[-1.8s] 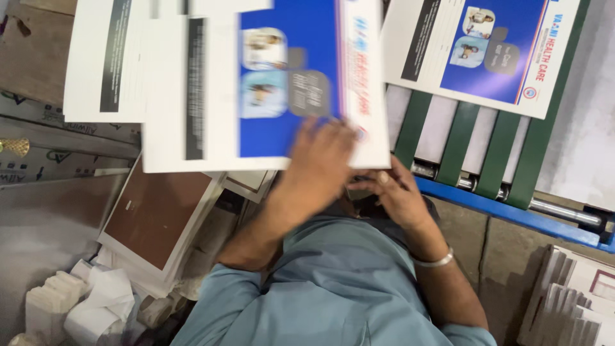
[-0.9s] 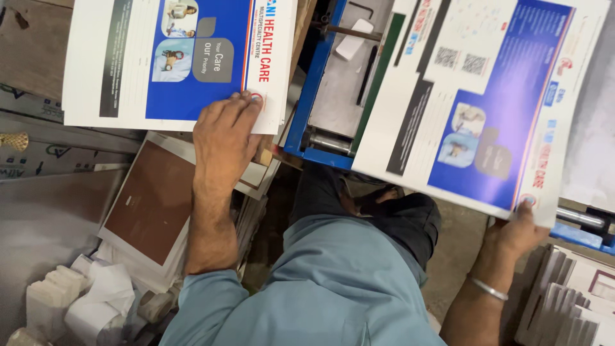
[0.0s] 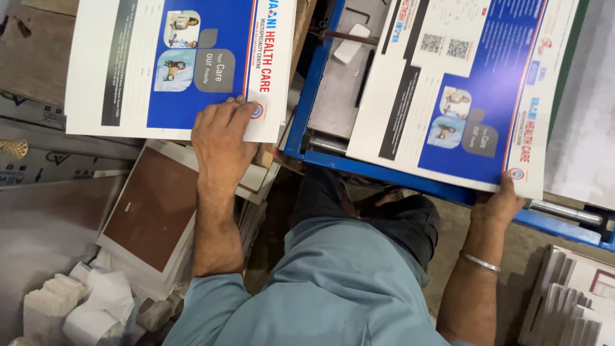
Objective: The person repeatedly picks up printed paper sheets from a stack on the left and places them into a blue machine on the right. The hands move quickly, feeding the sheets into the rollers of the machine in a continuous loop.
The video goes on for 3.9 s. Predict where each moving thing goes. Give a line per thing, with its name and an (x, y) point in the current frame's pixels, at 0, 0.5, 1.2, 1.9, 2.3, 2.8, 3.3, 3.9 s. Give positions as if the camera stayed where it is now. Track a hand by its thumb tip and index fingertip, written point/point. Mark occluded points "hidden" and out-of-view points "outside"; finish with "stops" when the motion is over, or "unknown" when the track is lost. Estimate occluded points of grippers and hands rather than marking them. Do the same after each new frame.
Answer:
blue and white printed sheet: (463, 77) (481, 46) (481, 46) hidden hidden hidden hidden hidden
blue and white printed sheet: (183, 53) (179, 56) (313, 77) (461, 87) (460, 103) (467, 77) (477, 51) (477, 51)
blue and white printed sheet: hidden hidden (124, 65) (177, 54) (189, 45) (184, 49) (182, 56) (285, 72)
left hand: (254, 123)/(254, 104) (242, 139)/(246, 106) (339, 181)/(332, 137) (256, 127)/(255, 103) (257, 128)/(252, 97) (251, 124)/(252, 104) (253, 137)/(251, 106) (370, 196)/(371, 155)
right hand: (510, 171)/(518, 164) (483, 181)/(475, 176) (433, 149)/(433, 133) (520, 189)/(531, 178) (491, 221)/(499, 210) (507, 178)/(513, 167) (489, 178)/(483, 173) (382, 159)/(373, 140)

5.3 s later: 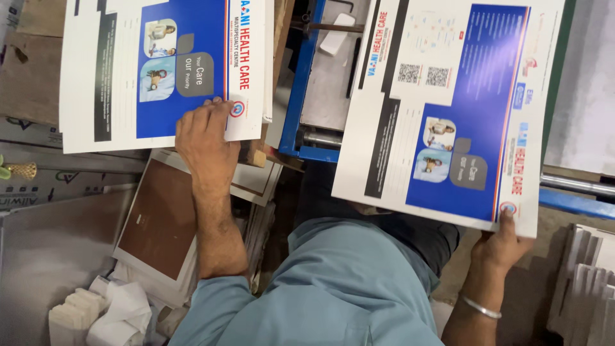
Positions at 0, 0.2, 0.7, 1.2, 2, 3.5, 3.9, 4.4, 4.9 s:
blue and white printed sheet: (450, 101) (458, 87) (488, 60) (488, 60) (488, 60) hidden hidden hidden hidden
blue and white printed sheet: (161, 56) (168, 56) (165, 56) (171, 49) (279, 102) (467, 55) (477, 24) stops
blue and white printed sheet: hidden hidden hidden hidden (100, 69) (157, 43) (159, 44) (163, 57) (347, 72)
left hand: (227, 121)/(229, 103) (229, 121)/(229, 102) (228, 123)/(227, 104) (239, 123)/(235, 105) (364, 198)/(363, 156) (235, 133)/(220, 106) (224, 133)/(219, 114) (229, 139)/(224, 98) (277, 153)/(256, 118)
right hand: (507, 208)/(516, 197) (511, 179)/(520, 167) (494, 171)/(492, 165) (495, 172)/(494, 167) (381, 160)/(378, 141) (506, 143)/(514, 133) (498, 149)/(494, 143) (408, 156)/(397, 139) (459, 138)/(469, 121)

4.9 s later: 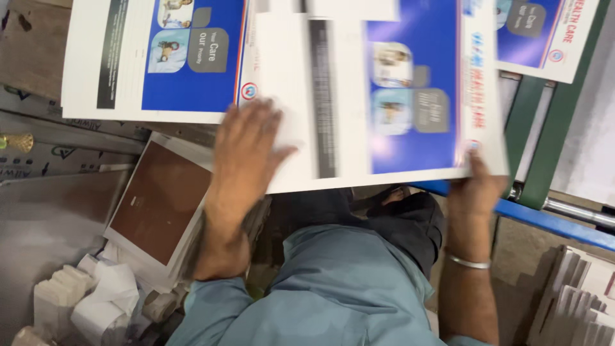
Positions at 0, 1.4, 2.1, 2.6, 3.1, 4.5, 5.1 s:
blue and white printed sheet: (380, 75) (479, 73) (495, 39) (495, 39) hidden hidden hidden
blue and white printed sheet: (161, 46) (192, 45) (166, 44) (312, 66) (486, 80) (479, 70) (483, 46)
blue and white printed sheet: hidden hidden hidden (124, 57) (183, 57) (189, 52) (251, 71)
left hand: (296, 149)/(279, 111) (256, 123)/(254, 104) (212, 102)/(206, 79) (356, 183)/(349, 141) (257, 117)/(257, 97) (258, 113)/(251, 97) (325, 155)/(330, 118)
right hand: (472, 150)/(483, 135) (533, 165)/(540, 155) (464, 165)/(457, 155) (416, 151)/(421, 127) (557, 168)/(570, 158) (526, 168)/(520, 161) (392, 172)/(379, 154)

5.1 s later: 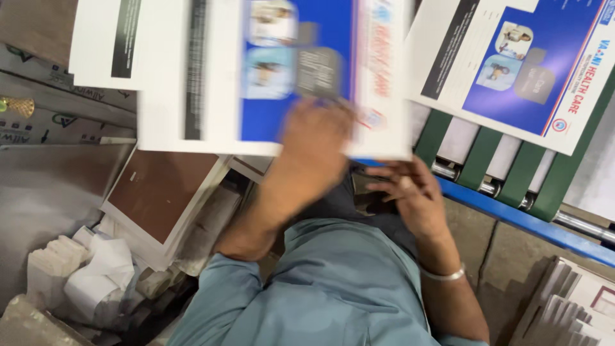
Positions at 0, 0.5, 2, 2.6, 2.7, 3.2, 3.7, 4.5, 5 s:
blue and white printed sheet: (274, 58) (471, 75) (491, 88) (494, 61) (494, 61) hidden hidden hidden hidden
blue and white printed sheet: (111, 37) (111, 37) (208, 35) (219, 55) (253, 61) (462, 72) (500, 102) (484, 120) (493, 80)
blue and white printed sheet: hidden hidden hidden hidden (89, 62) (89, 62) (187, 45) (209, 21) (211, 29)
left hand: (339, 151)/(348, 115) (280, 103)/(266, 61) (276, 94)/(270, 77) (282, 99)/(278, 65) (321, 124)/(321, 87) (309, 99)/(286, 44) (277, 78)/(268, 55) (275, 100)/(267, 77) (273, 100)/(267, 87)
right hand: (405, 175)/(392, 155) (535, 169)/(561, 156) (530, 190)/(540, 181) (466, 175)/(457, 161) (444, 173)/(436, 154) (535, 163)/(549, 149) (552, 206)/(564, 196) (513, 231)/(522, 222) (537, 180)/(540, 171)

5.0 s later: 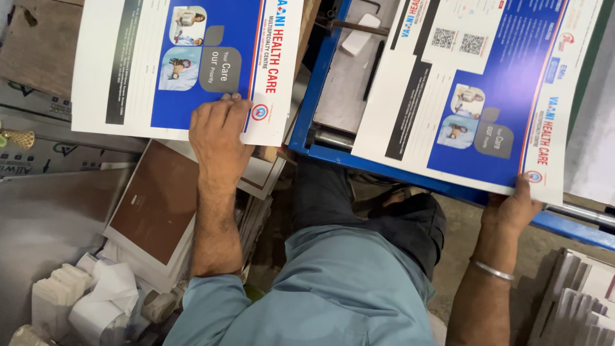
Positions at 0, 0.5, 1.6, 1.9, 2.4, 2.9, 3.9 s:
blue and white printed sheet: (476, 77) (482, 59) hidden hidden hidden hidden hidden
blue and white printed sheet: (187, 53) (184, 54) (486, 78) (488, 98) (466, 118) (474, 77) (506, 44)
blue and white printed sheet: hidden hidden (176, 48) (184, 52) (187, 46) (184, 51) (303, 70)
left hand: (256, 114)/(248, 103) (252, 123)/(246, 103) (253, 120)/(248, 88) (251, 119)/(253, 99) (247, 124)/(252, 100) (245, 120)/(251, 101) (378, 194)/(380, 151)
right hand: (527, 173)/(531, 164) (501, 181)/(495, 174) (538, 174)/(549, 164) (531, 204)/(546, 192) (505, 226)/(515, 218) (520, 177)/(525, 168) (397, 160)/(398, 139)

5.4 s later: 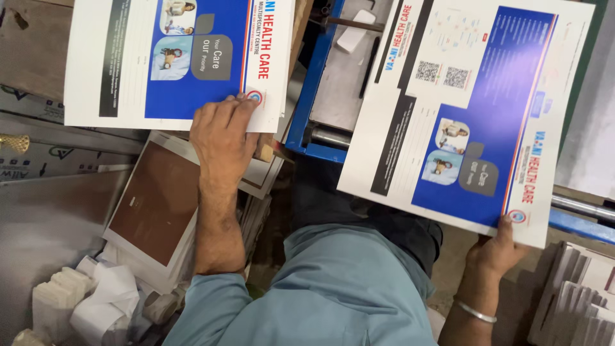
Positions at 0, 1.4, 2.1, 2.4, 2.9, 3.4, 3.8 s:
blue and white printed sheet: (466, 108) (470, 45) hidden hidden hidden hidden hidden
blue and white printed sheet: (178, 48) (221, 65) (485, 82) (475, 102) (463, 113) (473, 71) (477, 54)
blue and white printed sheet: hidden (66, 64) (166, 55) (171, 54) (177, 49) (174, 55) (156, 51)
left hand: (257, 119)/(253, 100) (296, 149)/(292, 118) (251, 118)/(245, 89) (245, 119)/(246, 99) (241, 124)/(248, 101) (242, 122)/(247, 100) (222, 110)/(218, 88)
right hand: (507, 214)/(517, 205) (396, 180)/(383, 160) (547, 183)/(559, 172) (528, 207)/(540, 196) (510, 221)/(522, 209) (527, 171)/(523, 161) (492, 178)/(484, 171)

